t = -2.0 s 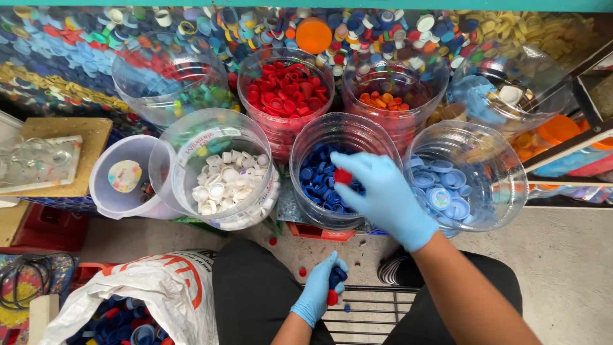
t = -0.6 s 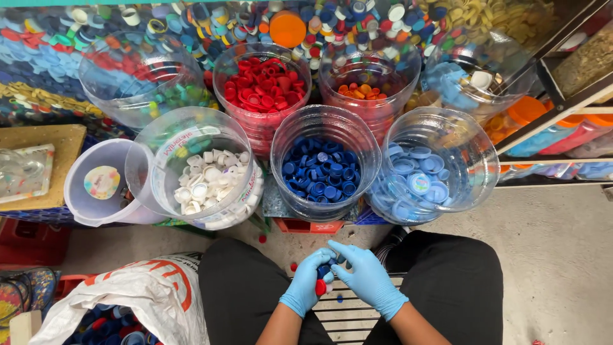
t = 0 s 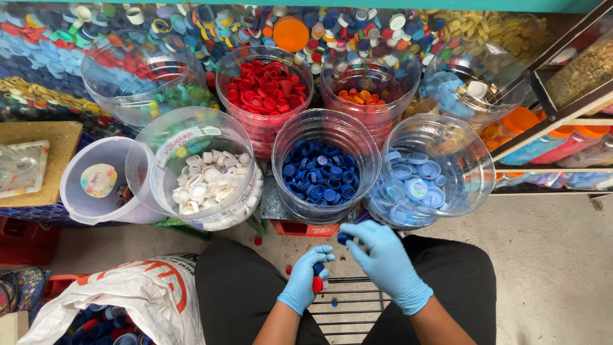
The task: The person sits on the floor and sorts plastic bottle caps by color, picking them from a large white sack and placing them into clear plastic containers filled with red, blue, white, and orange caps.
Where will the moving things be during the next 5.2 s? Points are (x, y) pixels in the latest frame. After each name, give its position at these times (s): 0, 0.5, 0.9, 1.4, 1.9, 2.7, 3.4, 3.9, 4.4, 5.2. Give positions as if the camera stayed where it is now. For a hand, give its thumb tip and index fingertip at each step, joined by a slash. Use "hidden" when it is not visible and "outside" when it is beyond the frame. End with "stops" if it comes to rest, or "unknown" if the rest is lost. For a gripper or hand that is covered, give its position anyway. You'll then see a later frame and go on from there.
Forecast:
red bottle cap: (317, 285) (318, 284) (316, 282) (316, 278) (319, 278) (326, 269) (327, 268) (297, 83) (287, 72) hidden
right hand: (347, 242)/(338, 228) (352, 191)/(355, 161) (319, 290)/(312, 271) (318, 285)/(312, 268) (326, 279)/(320, 273) (332, 275)/(329, 268) (328, 272)/(324, 263) (301, 89)/(296, 75) (290, 74)/(290, 69) (253, 92)/(251, 82)

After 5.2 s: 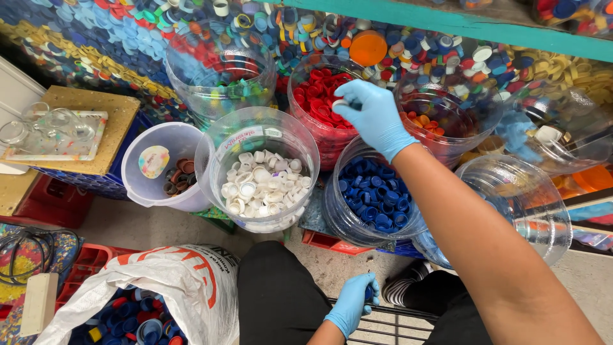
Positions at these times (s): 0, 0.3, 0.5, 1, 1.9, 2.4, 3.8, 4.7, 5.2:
dark blue bottle cap: hidden hidden hidden hidden (369, 294) (393, 273) (409, 272) hidden hidden
white bottle cap: (339, 104) (303, 125) hidden hidden hidden hidden hidden hidden hidden
left hand: (373, 274)/(376, 286) (371, 274)/(375, 286) (369, 276)/(372, 285) (361, 275)/(369, 273) (364, 298)/(370, 275) (369, 282)/(378, 266) (420, 284)/(434, 265) (409, 294)/(439, 278) (423, 262)/(434, 247)
right hand: (335, 105)/(336, 95) (301, 130)/(296, 113) (304, 151)/(292, 126) (385, 277)/(374, 265) (370, 306)/(363, 289) (389, 281)/(387, 263) (413, 282)/(405, 262) (406, 286)/(394, 269) (412, 281)/(397, 268)

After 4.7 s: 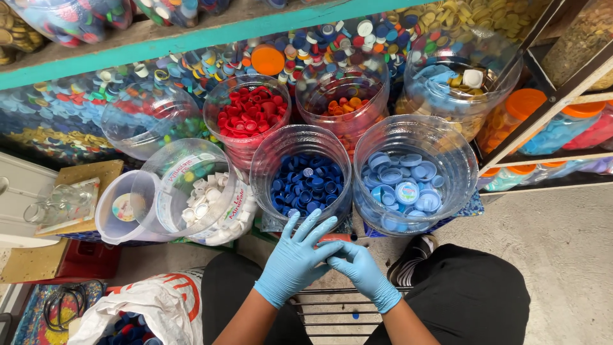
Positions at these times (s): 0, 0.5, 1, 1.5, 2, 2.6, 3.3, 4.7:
left hand: (328, 263)/(343, 241) (323, 231)/(323, 214) (286, 222)/(269, 186) outside outside/(159, 332) (164, 304)/(149, 296) (168, 315)/(154, 318) (129, 317)/(128, 312)
right hand: (326, 257)/(319, 244) (334, 251)/(326, 243) (331, 257)/(324, 255) (332, 298)/(328, 282) (353, 303)/(342, 272) (354, 291)/(344, 276) (342, 307)/(333, 277) (319, 311)/(315, 283)

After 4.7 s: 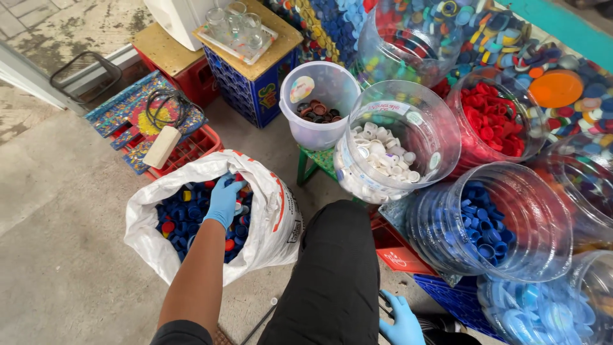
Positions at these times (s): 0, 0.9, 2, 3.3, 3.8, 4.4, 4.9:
handful of blue and red caps: (232, 181) (209, 212) (199, 224) (196, 222) (204, 225) stops
left hand: (242, 182)/(239, 175) (208, 194)/(213, 203) (195, 196)/(201, 206) (199, 214)/(197, 215) (208, 208)/(207, 211) (194, 201)/(210, 209) (207, 200)/(209, 209)

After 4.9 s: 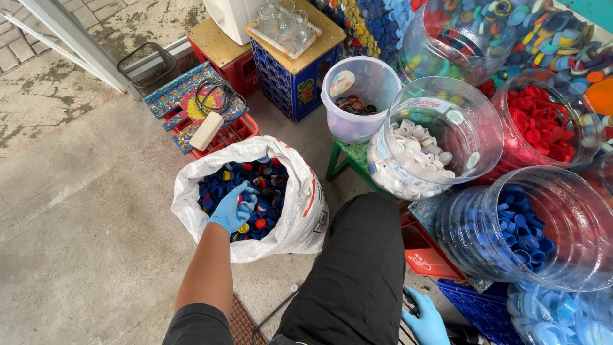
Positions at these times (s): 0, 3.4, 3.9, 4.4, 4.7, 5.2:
handful of blue and red caps: (243, 199) hidden (246, 191) (246, 190) (251, 193) (335, 210)

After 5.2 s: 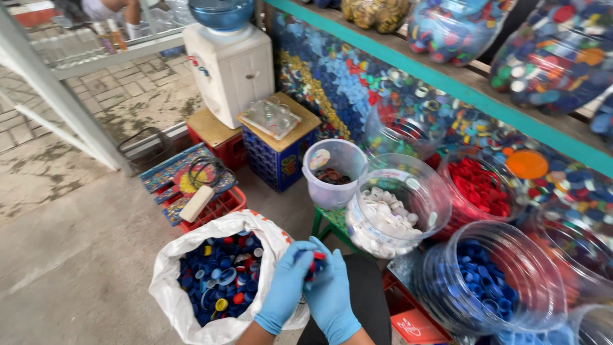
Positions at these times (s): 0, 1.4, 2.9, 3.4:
handful of blue and red caps: (314, 264) outside outside outside
left hand: (302, 251)/(312, 248) outside (512, 324)/(522, 263) (244, 257)/(233, 255)
right hand: (336, 250)/(311, 238) outside outside outside

